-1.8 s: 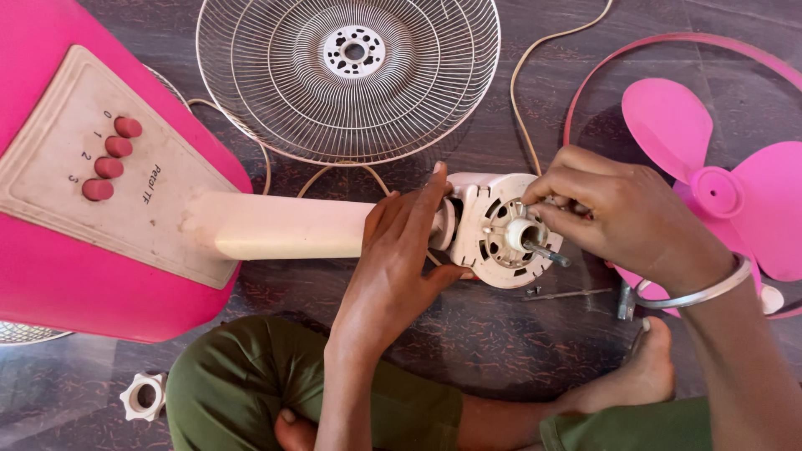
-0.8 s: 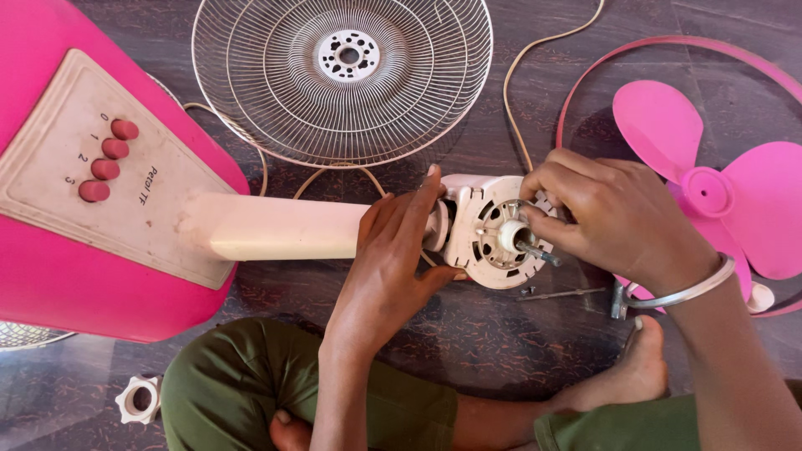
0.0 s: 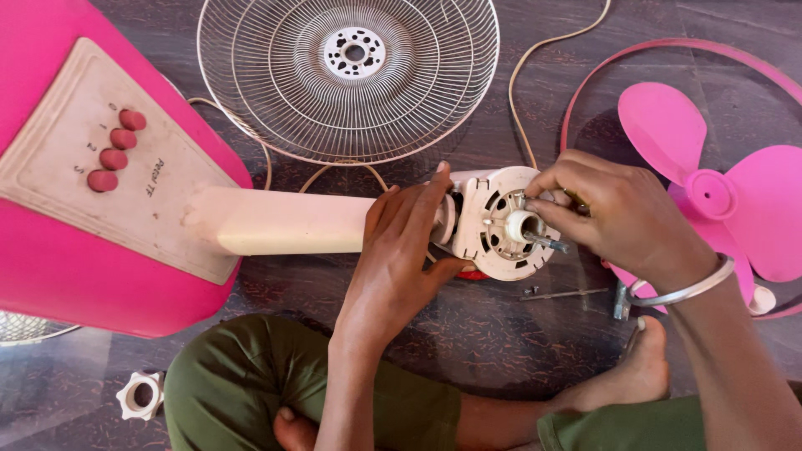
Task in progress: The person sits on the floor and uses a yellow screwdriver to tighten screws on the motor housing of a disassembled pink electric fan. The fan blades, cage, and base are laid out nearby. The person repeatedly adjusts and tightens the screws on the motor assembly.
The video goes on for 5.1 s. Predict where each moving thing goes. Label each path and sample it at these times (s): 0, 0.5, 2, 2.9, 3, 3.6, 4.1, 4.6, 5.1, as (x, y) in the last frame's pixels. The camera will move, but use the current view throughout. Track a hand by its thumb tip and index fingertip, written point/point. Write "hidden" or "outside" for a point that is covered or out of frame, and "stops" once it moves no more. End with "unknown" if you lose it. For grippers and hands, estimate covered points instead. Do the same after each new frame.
yellow screwdriver: (574, 200) (565, 194) hidden (617, 184) (615, 184) (611, 201) (605, 249) (555, 256) (548, 251)
left hand: (465, 271)/(445, 166) (468, 275)/(451, 167) (464, 275)/(448, 169) (467, 278)/(489, 185) (465, 278)/(503, 194) (450, 258)/(501, 195) (446, 259)/(510, 187) (452, 264)/(507, 190) (447, 264)/(507, 193)
right hand: (535, 214)/(540, 197) (535, 215)/(538, 198) (528, 207)/(541, 197) (625, 152)/(600, 118) (642, 130)/(631, 101) (652, 195)/(662, 197) (613, 273)/(614, 241) (560, 283)/(566, 253) (563, 276)/(560, 250)

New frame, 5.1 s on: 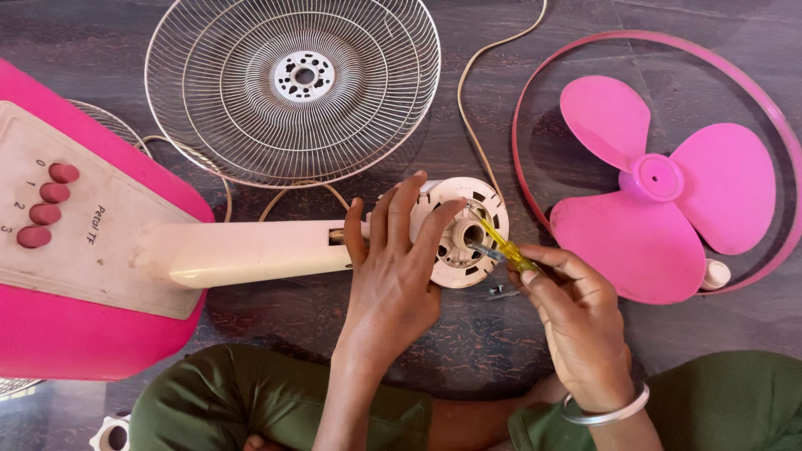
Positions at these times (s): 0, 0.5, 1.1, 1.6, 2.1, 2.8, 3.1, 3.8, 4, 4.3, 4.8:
left hand: (412, 277)/(458, 203) (415, 279)/(459, 204) (412, 280)/(458, 205) (413, 277)/(458, 204) (409, 279)/(459, 204) (410, 277)/(458, 203) (409, 276)/(459, 204) (411, 261)/(469, 199) (414, 258)/(468, 200) (426, 247)/(463, 185) (460, 287)/(454, 190)
right hand: (528, 277)/(523, 251) (531, 275)/(526, 250) (531, 275)/(527, 248) (528, 272)/(526, 247) (529, 270)/(525, 247) (516, 262)/(509, 243) (518, 263)/(511, 245) (518, 263)/(514, 247) (508, 261)/(507, 244) (500, 260)/(505, 246) (500, 252)/(506, 240)

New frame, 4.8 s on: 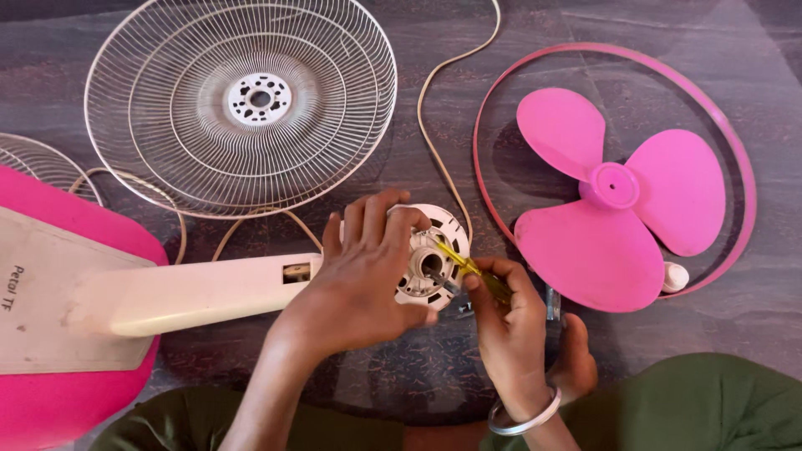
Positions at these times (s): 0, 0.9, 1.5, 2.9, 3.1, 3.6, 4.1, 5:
yellow screwdriver: (470, 268) (452, 234) (443, 240) (497, 282) (486, 290) (487, 295) (490, 332) (490, 332)
pink and white fan body with motor: (113, 301) (106, 308) (121, 296) (116, 315) (120, 313) (117, 318) (107, 318) (131, 299)
left hand: (429, 318)/(419, 220) (427, 282)/(417, 221) (432, 273)/(426, 212) (429, 256)/(419, 224) (428, 257)/(376, 192) (424, 258)/(353, 214) (390, 315)/(342, 201) (353, 289)/(318, 238)
right hand: (471, 278)/(476, 265) (440, 241)/(440, 214) (452, 246)/(441, 215) (490, 303)/(494, 295) (491, 307)/(500, 296) (498, 311)/(503, 288) (446, 329)/(497, 209) (441, 307)/(453, 188)

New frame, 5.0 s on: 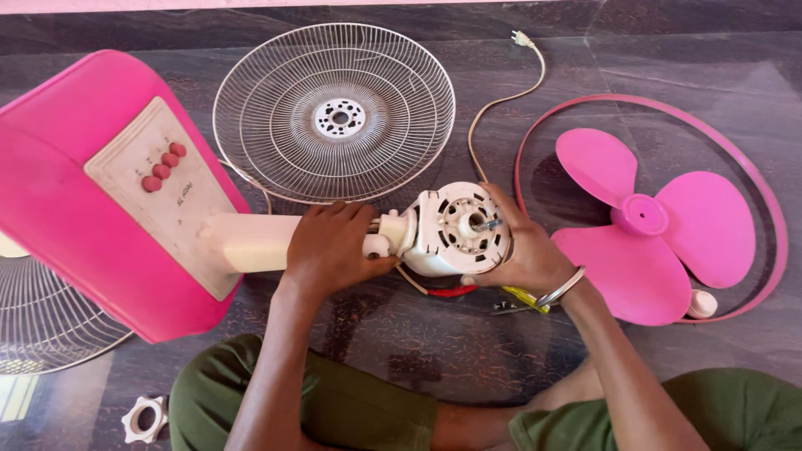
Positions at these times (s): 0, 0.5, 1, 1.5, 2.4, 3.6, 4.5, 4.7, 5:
pink and white fan body with motor: (226, 242) (227, 245) (234, 244) (230, 254) (233, 251) (231, 247) (215, 253) (220, 263) (228, 260)
left hand: (394, 263)/(369, 218) (392, 260)/(365, 215) (394, 256)/(372, 213) (381, 262)/(365, 225) (436, 244)/(414, 166) (432, 257)/(414, 171) (436, 261)/(415, 168) (438, 264)/(413, 173) (440, 266)/(418, 175)
right hand: (469, 285)/(485, 185) (465, 268)/(502, 172) (460, 248)/(480, 192) (461, 264)/(477, 198) (504, 215)/(495, 208) (503, 200)/(499, 209) (477, 192)/(484, 195) (482, 194)/(485, 204) (486, 194)/(487, 202)

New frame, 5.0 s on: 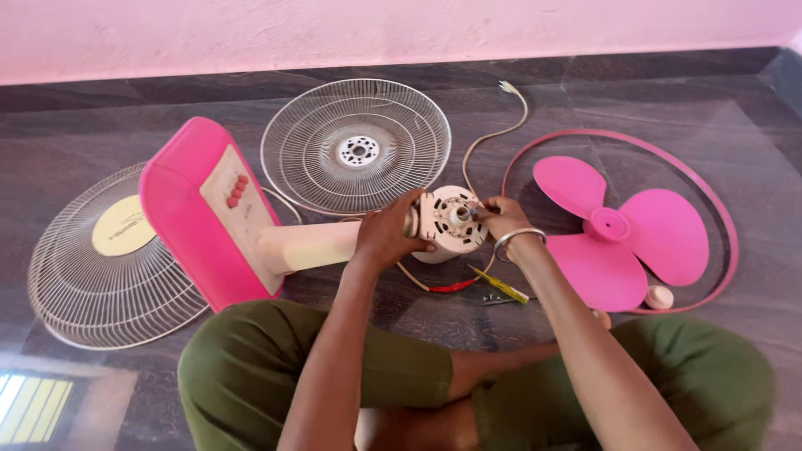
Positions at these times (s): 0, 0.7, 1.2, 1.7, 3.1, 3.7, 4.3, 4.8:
pink and white fan body with motor: (282, 249) (285, 252) (280, 245) (279, 244) (284, 237) (283, 238) (282, 229) (277, 223)
left hand: (433, 252)/(417, 188) (418, 245)/(412, 195) (408, 219)/(413, 198) (401, 205)/(412, 187) (406, 184)/(416, 182) (422, 182)/(421, 195) (434, 227)/(414, 182) (426, 231)/(411, 174)
right hand: (471, 203)/(474, 210) (473, 211)/(473, 215) (475, 216)/(474, 219) (480, 210)/(482, 213) (485, 199)/(485, 198) (481, 201)/(485, 209) (481, 202)/(484, 211) (475, 215)/(480, 216)

